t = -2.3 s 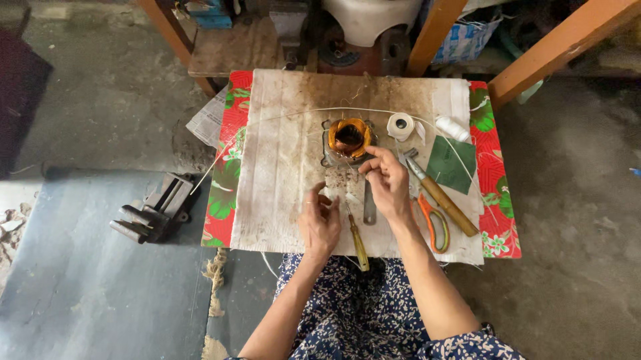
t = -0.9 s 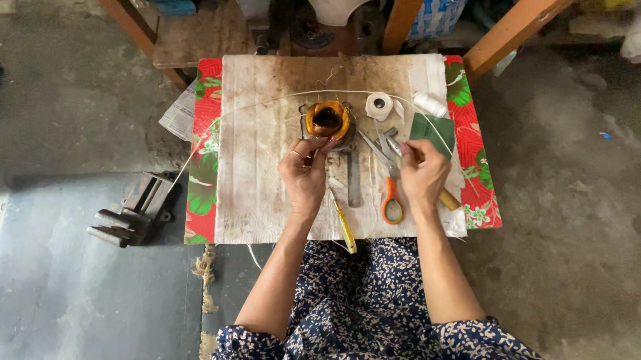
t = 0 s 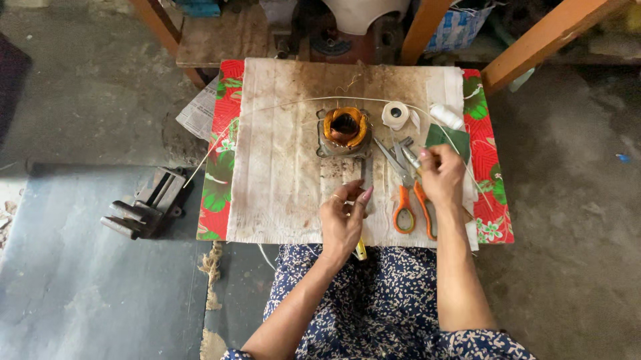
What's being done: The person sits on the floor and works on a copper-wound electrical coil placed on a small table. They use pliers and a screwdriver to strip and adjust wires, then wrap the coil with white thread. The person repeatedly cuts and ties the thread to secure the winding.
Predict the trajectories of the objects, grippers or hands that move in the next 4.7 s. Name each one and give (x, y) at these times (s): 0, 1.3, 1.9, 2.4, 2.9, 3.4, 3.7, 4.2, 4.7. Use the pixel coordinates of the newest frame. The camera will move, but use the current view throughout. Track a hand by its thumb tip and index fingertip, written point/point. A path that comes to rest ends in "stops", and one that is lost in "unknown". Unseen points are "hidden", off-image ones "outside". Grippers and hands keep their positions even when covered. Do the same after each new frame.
short white insulating sleeve: (363, 192) (316, 122) (341, 124) (343, 123) stops
left hand: (366, 192)/(361, 183) (323, 120)/(319, 116) (345, 125)/(345, 118) (347, 125)/(347, 117) stops
right hand: (422, 152)/(424, 155) (360, 144)/(362, 139) stops

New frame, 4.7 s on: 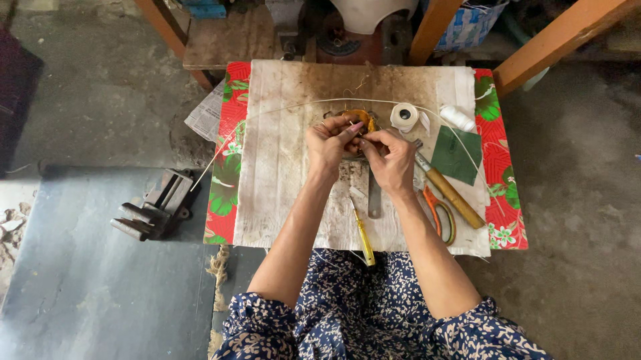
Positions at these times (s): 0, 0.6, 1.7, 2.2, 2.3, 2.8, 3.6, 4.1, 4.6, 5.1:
left hand: (356, 126)/(355, 118) (359, 126)/(355, 123) (362, 130)/(353, 114) (364, 132)/(352, 109) (366, 132)/(353, 107) (365, 132)/(351, 104) (368, 132)/(371, 90) (365, 137)/(373, 93) (370, 142)/(365, 130) (372, 135)/(367, 129)
right hand: (363, 141)/(365, 137) (363, 140)/(365, 137) (367, 145)/(373, 138) (368, 142)/(372, 138) (368, 141)/(371, 137) (371, 140)/(373, 136) (376, 127)/(378, 124) stops

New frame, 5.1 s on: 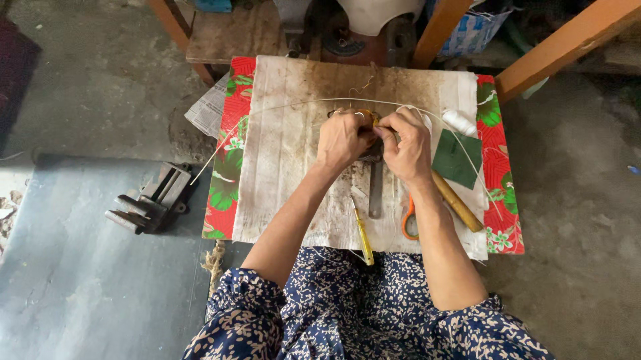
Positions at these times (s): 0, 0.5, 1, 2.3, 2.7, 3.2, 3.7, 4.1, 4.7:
left hand: (374, 132)/(369, 125) (363, 140)/(357, 131) (362, 141)/(361, 130) (372, 140)/(368, 132) (349, 139)/(343, 119) (332, 180)/(327, 176) (334, 182)/(329, 177) (398, 189)/(387, 183) (384, 182)/(382, 183)
right hand: (380, 127)/(382, 124) (386, 134)/(388, 132) (391, 145)/(394, 136) (382, 129)/(387, 131) (409, 149)/(413, 152) (404, 161)/(400, 161) (433, 162)/(430, 157) (427, 162)/(424, 157) (408, 163)/(414, 158)

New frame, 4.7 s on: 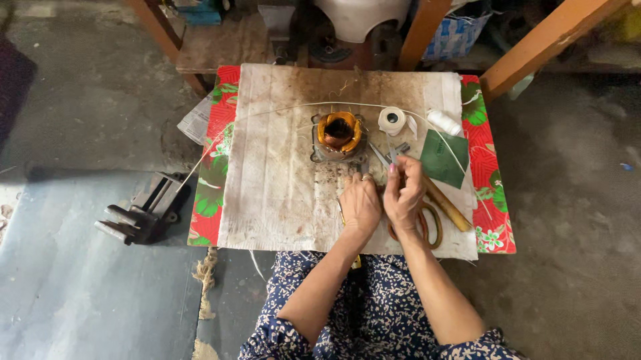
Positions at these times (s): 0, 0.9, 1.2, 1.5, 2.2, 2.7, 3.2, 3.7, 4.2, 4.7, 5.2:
orange-handled scissors: (413, 192) (413, 192) (413, 192) (413, 192) (413, 192) (413, 192) (413, 192) (413, 192) (413, 192) (413, 192) (402, 234)
white insulating sleeve piece: hidden hidden hidden (339, 176) (329, 170) (325, 169) (322, 168) (321, 169) (328, 172) (344, 179) (349, 179)
left hand: (371, 186)/(370, 187) (379, 189)/(369, 177) (366, 182)/(362, 185) (343, 183)/(342, 180) (329, 179)/(331, 175) (327, 178)/(327, 175) (324, 176)/(323, 173) (324, 175)/(322, 174) (327, 181)/(329, 178) (340, 188)/(341, 187) (345, 185)/(347, 182)
right hand: (391, 165)/(397, 161) (348, 163)/(348, 158) (352, 165)/(354, 160) (355, 168)/(356, 164) (364, 177)/(367, 172) (373, 175)/(377, 172) (383, 173)/(384, 175) (392, 170)/(390, 171) (394, 176)/(397, 168) (405, 227)/(425, 202) (416, 273)/(421, 248)

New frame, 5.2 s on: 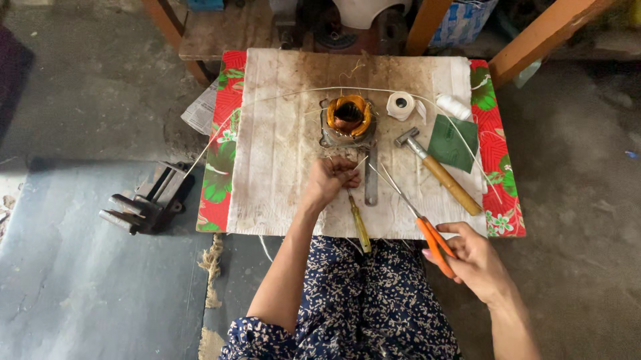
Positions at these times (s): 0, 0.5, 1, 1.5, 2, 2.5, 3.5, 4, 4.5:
orange-handled scissors: (417, 215) (386, 204) (377, 201) (378, 201) (391, 206) (417, 166) (396, 152) stops
white insulating sleeve piece: (360, 164) (367, 176) (368, 180) (363, 182) (363, 180) (359, 169) (385, 173) (392, 147) (395, 146)
left hand: (355, 170)/(357, 168) (357, 182)/(361, 179) (359, 185)/(361, 185) (359, 185)/(362, 183) (360, 183)/(362, 184) (357, 174)/(359, 172) (376, 175)/(364, 157) (380, 148)/(379, 140) (385, 147)/(382, 141)
right hand: (428, 255)/(433, 231) (392, 237)/(396, 222) (379, 233)/(387, 224) (386, 231)/(387, 226) (409, 238)/(405, 227) (414, 198)/(433, 177) (390, 166)/(392, 161) (402, 147)/(408, 147) (406, 144)/(409, 147)

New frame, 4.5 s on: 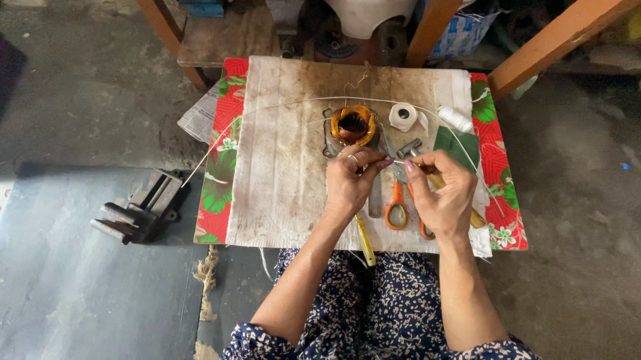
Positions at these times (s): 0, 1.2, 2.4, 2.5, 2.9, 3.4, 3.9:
white insulating sleeve piece: (398, 162) (375, 151) (331, 149) stops
left hand: (387, 163)/(384, 157) (369, 158)/(371, 149) (333, 155)/(335, 147) stops
right hand: (409, 162)/(413, 164) (406, 154)/(405, 147) (353, 162)/(354, 157) (352, 163)/(353, 158) (352, 165)/(354, 165) stops

